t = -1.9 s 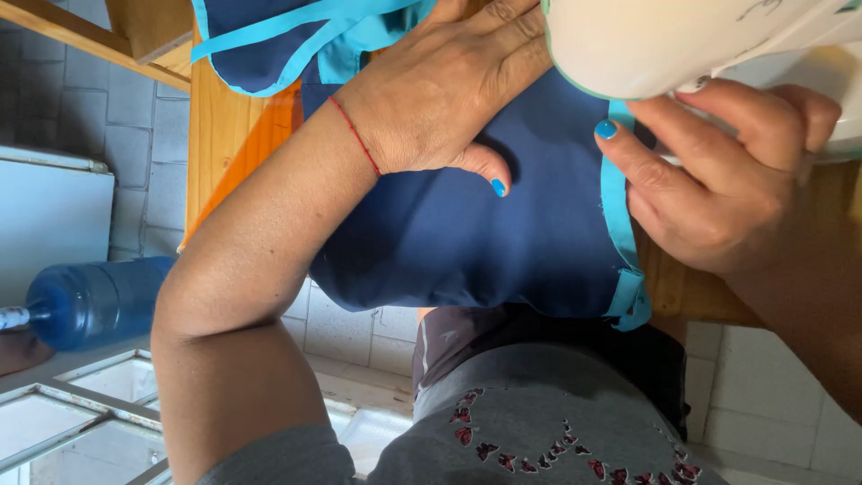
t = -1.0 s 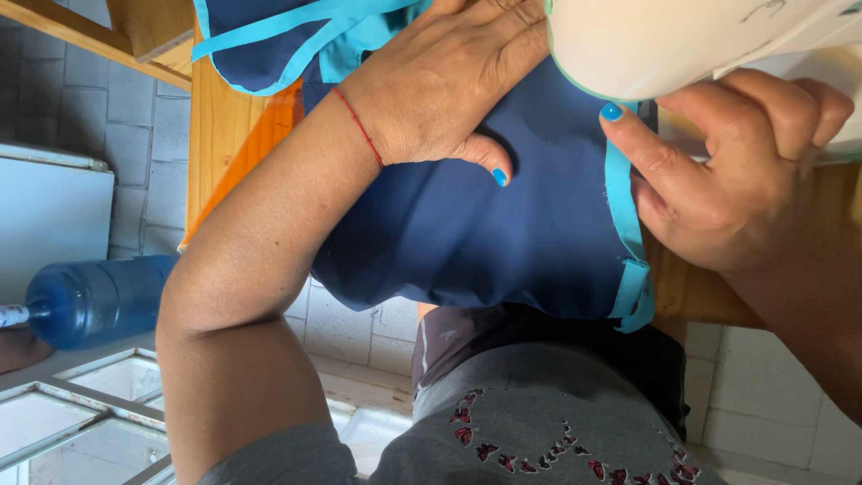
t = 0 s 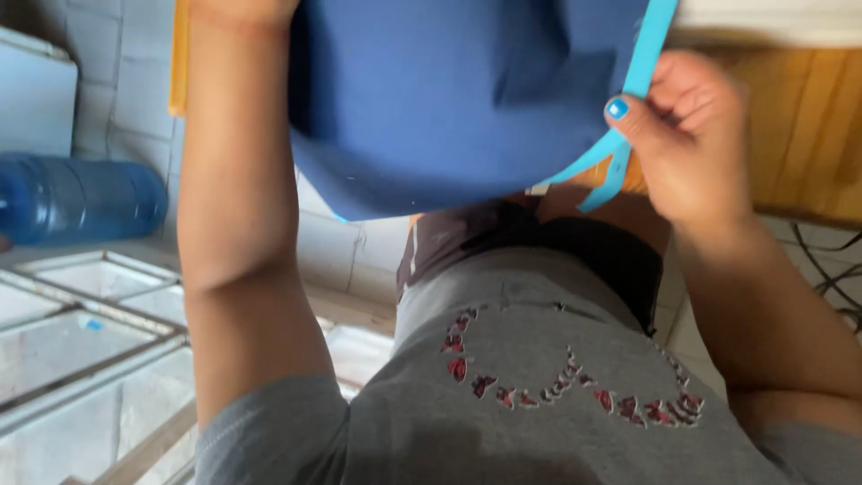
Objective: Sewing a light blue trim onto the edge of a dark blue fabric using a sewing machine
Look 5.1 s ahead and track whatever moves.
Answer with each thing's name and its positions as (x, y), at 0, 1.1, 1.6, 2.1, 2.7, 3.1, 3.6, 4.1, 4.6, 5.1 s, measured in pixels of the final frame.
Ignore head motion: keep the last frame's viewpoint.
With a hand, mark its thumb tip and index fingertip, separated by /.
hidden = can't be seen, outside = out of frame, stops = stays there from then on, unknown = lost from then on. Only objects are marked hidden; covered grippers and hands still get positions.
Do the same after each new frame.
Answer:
dark blue fabric: (458, 94) (427, 115) (411, 137) (405, 132) (432, 94) (431, 90) (431, 88) (430, 85) stops
light blue trim strip: (633, 92) (613, 124) (613, 154) (624, 157) (630, 132) (633, 126) (629, 125) (632, 84) (631, 80) (639, 62)
left hand: outside/(235, 23) (573, 180)/(568, 154) (573, 184)/(563, 160) (574, 189)/(564, 158) (581, 184)/(569, 151) (580, 185)/(570, 152) (580, 187)/(570, 152) (583, 189)/(570, 152) stops
right hand: (609, 101)/(612, 80) (646, 129)/(668, 110) (625, 143)/(617, 151) (645, 144)/(655, 137) (655, 149)/(654, 101) (656, 148)/(654, 99) (658, 148)/(653, 99) (611, 103)/(665, 72) (610, 103)/(666, 38) (650, 87)/(662, 42)

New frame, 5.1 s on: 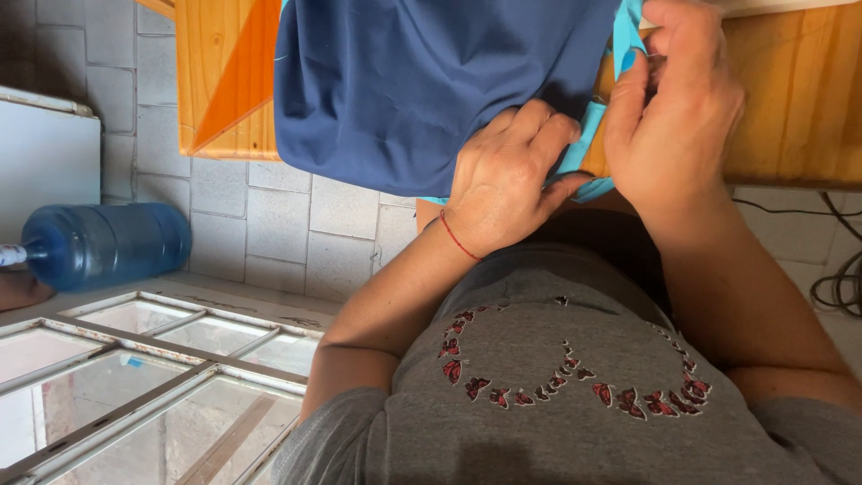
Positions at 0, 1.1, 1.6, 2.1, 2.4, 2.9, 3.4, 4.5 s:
dark blue fabric: (424, 84) (435, 86) (441, 87) (441, 85) (445, 85) stops
light blue trim strip: (626, 40) (624, 79) (629, 92) (634, 94) (637, 96) (637, 116) (634, 126) (648, 111)
left hand: (590, 175)/(565, 139) (573, 137)/(583, 108) (602, 140)/(616, 116) (603, 132)/(614, 99) (610, 124)/(618, 99) (616, 116)/(607, 111) (614, 123)/(614, 108) (621, 134)/(633, 113)
right hand: (642, 64)/(648, 18) (624, 94)/(621, 48) (619, 103)/(618, 55) (619, 113)/(620, 58) (616, 120)/(618, 67) (653, 136)/(624, 61) (641, 114)/(632, 73) (654, 130)/(623, 85)

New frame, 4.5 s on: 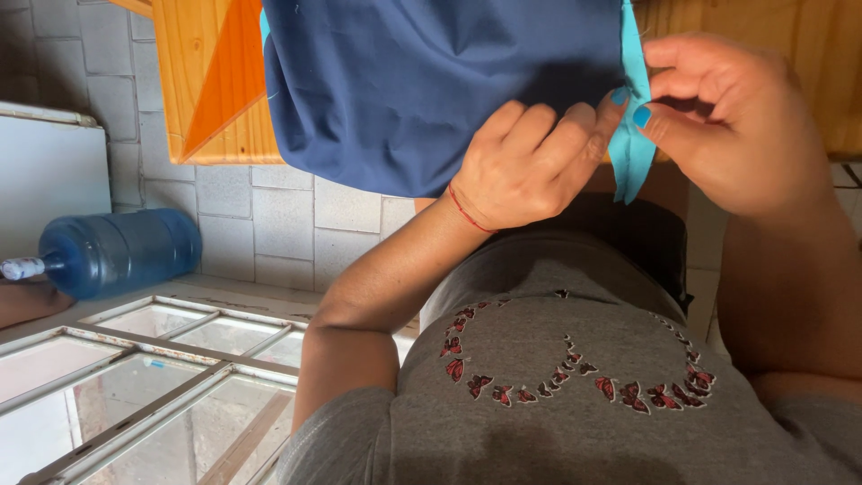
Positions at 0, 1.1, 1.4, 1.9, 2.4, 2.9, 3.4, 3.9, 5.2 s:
dark blue fabric: (424, 81) (426, 81) (424, 80) (420, 81) (422, 84) (417, 86) (415, 86) (430, 91) (409, 53)
light blue trim strip: (634, 97) (636, 92) (629, 91) (619, 91) (621, 96) (618, 108) (613, 91) (614, 97) (651, 113)
left hand: (605, 124)/(617, 101) (609, 117)/(604, 113) (602, 117)/(596, 113) (590, 134)/(599, 119) (590, 141)/(602, 127) (591, 140)/(601, 123) (596, 131)/(599, 134) (490, 190)/(496, 157) (614, 85)/(626, 76)
right hand: (643, 116)/(607, 69) (651, 121)/(605, 62) (640, 123)/(598, 57) (616, 144)/(613, 48) (614, 147)/(597, 69) (626, 109)/(600, 100) (608, 109)/(604, 93) (599, 119)/(603, 97) (652, 157)/(696, 95)

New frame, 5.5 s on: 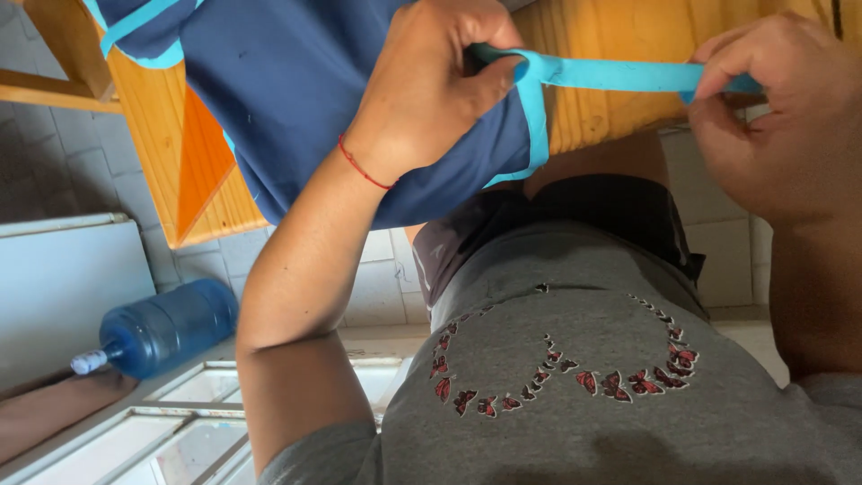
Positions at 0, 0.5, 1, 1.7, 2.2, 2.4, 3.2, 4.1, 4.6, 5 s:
dark blue fabric: (337, 88) (343, 79) (345, 74) (336, 89) (344, 100) (345, 102) (325, 98) (334, 113) (370, 114) (312, 82)
light blue trim strip: (599, 75) (605, 60) (606, 52) (582, 62) (550, 107) (550, 107) (542, 122) (490, 37) (479, 32) outside
left hand: (517, 63)/(516, 74) (517, 52)/(514, 67) (510, 51)/(517, 68) (520, 62)/(522, 74) (536, 100)/(535, 99) (529, 87)/(555, 46) (520, 120)/(531, 117) (552, 119)/(554, 118) (271, 158)/(247, 155) (231, 1)/outside
right hand: (704, 84)/(699, 92) (729, 64)/(738, 53) (729, 43)/(784, 26) (630, 63)/(615, 16) (565, 108)/(572, 117) (575, 116)/(577, 125) (572, 132)/(563, 120) (538, 82)/(522, 52) (491, 95)/(499, 101) (443, 85)/(452, 80)

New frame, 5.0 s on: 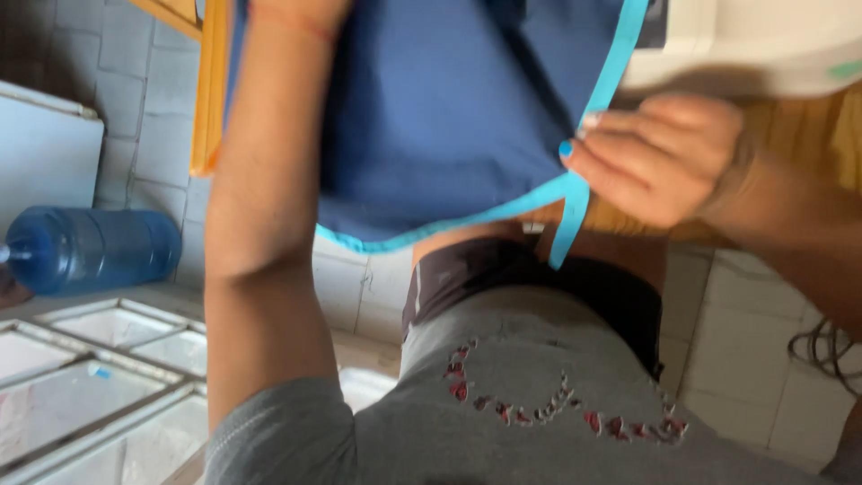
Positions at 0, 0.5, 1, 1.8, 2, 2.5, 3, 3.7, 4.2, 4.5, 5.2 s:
dark blue fabric: (444, 108) (437, 102) (436, 103) (439, 104) (441, 102) (445, 89) (446, 91) (449, 90) (447, 95) (448, 91) (449, 85)
light blue trim strip: (606, 88) (625, 101) (625, 96) (611, 94) (617, 74) (622, 78) (622, 85) (624, 81) stops
left hand: (400, 10)/(411, 2) (557, 136)/(600, 43) (554, 144)/(613, 52) (560, 144)/(592, 73) (552, 140)/(609, 27) (543, 133)/(615, 42) (554, 159)/(613, 44) (551, 155)/(612, 36) (537, 153)/(613, 31) (537, 151)/(612, 28) (522, 147)/(616, 25)
right hand: (566, 161)/(575, 160) (621, 167)/(615, 180) (624, 165)/(615, 175) (585, 161)/(585, 168) (585, 163)/(588, 167) (596, 166)/(595, 170) (597, 167)/(601, 168) (598, 154)/(603, 160) (598, 148)/(603, 156) (599, 145)/(604, 153) (600, 138)/(605, 143)

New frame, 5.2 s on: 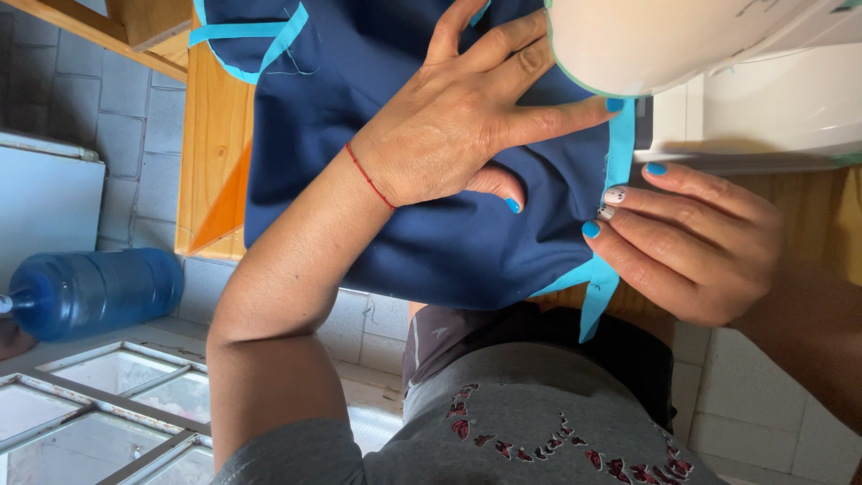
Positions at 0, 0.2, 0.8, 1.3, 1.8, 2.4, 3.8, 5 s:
light blue trim strip: (620, 162) (620, 162) (621, 159) (620, 155) (620, 160) (619, 165) (621, 156) (619, 143)
left hand: (513, 220)/(605, 109) (509, 222)/(608, 110) (500, 219)/(610, 110) (500, 221)/(608, 108) (546, 264)/(608, 130) (544, 262)/(612, 128) (521, 241)/(613, 116) (508, 225)/(612, 108)
right hand: (594, 228)/(600, 233) (594, 225)/(602, 232) (599, 219)/(603, 227) (595, 216)/(603, 221) (602, 225)/(605, 223) (609, 214)/(604, 218) (607, 188)/(613, 201) (606, 165)/(618, 172)

